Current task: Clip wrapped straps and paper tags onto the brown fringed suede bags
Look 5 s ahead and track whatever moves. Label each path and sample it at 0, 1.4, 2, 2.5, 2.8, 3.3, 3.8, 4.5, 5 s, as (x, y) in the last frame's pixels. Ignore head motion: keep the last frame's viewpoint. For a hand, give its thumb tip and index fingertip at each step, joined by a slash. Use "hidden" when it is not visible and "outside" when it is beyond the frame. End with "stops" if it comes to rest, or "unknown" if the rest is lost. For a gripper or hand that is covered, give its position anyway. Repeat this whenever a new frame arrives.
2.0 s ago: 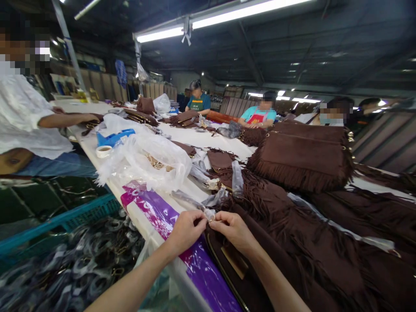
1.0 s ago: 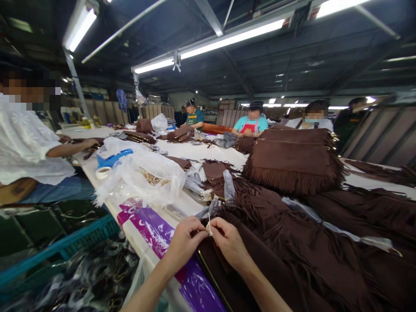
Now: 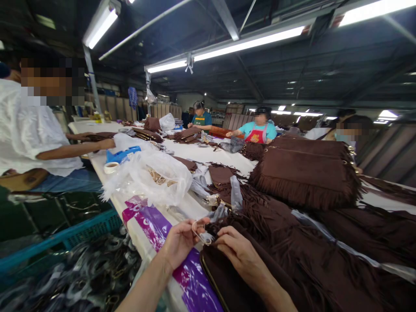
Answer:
brown fringed suede bag: (246, 282) (240, 265) (220, 250) (206, 239) stops
brown paper tag: hidden (166, 238) (175, 254) (182, 269) (188, 278) stops
left hand: (196, 229)/(195, 232) (158, 218)/(162, 215) (154, 200)/(158, 197) (159, 197)/(163, 194) stops
right hand: (219, 245)/(213, 251) (208, 261)/(208, 261) unknown

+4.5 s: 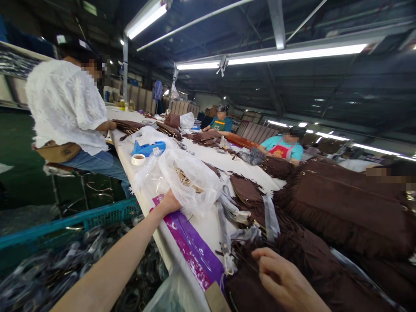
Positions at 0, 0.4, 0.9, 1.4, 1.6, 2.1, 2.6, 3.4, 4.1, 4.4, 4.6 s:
brown fringed suede bag: (263, 288) (263, 288) (263, 288) (263, 288) (263, 288) outside outside outside outside outside outside
right hand: (260, 272)/(265, 284) outside outside outside outside unknown

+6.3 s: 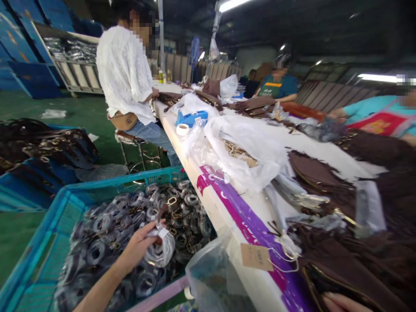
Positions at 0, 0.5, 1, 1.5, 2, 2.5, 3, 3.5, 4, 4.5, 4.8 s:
coiled plastic-wrapped strap with gold clasps: (160, 247) (291, 250) (265, 237) (280, 252) (289, 258) (275, 253) (288, 262) (292, 263) (292, 262) (289, 259) (289, 259)
left hand: (155, 238)/(162, 224) (297, 242)/(311, 242) (318, 238)/(316, 240) (358, 275)/(378, 277) (377, 291)/(379, 297) (349, 280)/(360, 294) (390, 291)/(381, 303) outside outside outside outside

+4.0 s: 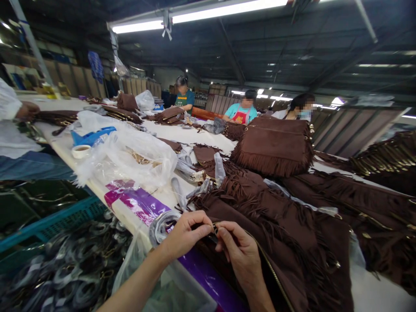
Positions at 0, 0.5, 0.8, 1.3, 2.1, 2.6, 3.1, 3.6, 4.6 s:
brown fringed suede bag: (254, 243) (251, 244) (251, 244) (251, 246) (251, 245) (253, 247) (249, 244) (256, 260) (261, 264)
coiled plastic-wrapped strap with gold clasps: (165, 229) (165, 228) (166, 227) (166, 229) (165, 228) (165, 228) (165, 228) (173, 230) outside
left hand: (212, 227)/(211, 236) (211, 228)/(210, 238) (209, 230)/(208, 240) (207, 232)/(206, 241) (208, 234)/(206, 246) (207, 233)/(207, 243) (208, 230)/(207, 239) (163, 248)/(169, 243) (211, 224)/(215, 232)
right hand: (220, 229)/(215, 229) (218, 230)/(212, 233) (217, 231)/(213, 242) (214, 232)/(211, 245) (213, 232)/(213, 248) (215, 234)/(212, 248) (213, 231)/(210, 244) (217, 260)/(202, 250) outside/(244, 295)

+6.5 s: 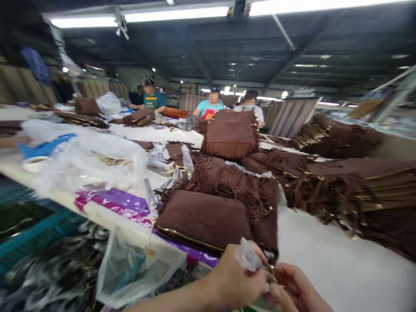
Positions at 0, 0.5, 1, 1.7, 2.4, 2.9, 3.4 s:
brown fringed suede bag: (207, 221) (198, 216) (207, 217) (200, 221) (200, 223) (200, 222) (202, 219)
left hand: (260, 275)/(265, 268) (233, 251)/(227, 239) (191, 237)/(202, 193) (203, 280)/(199, 277) (225, 268)/(220, 277) (216, 267)/(220, 266) (222, 243)/(220, 252)

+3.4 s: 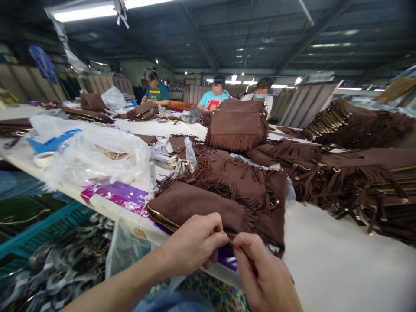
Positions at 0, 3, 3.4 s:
brown fringed suede bag: (203, 212) (230, 181) (227, 186)
left hand: (224, 237)/(221, 246) (248, 236)/(251, 220) (174, 180)/(181, 179)

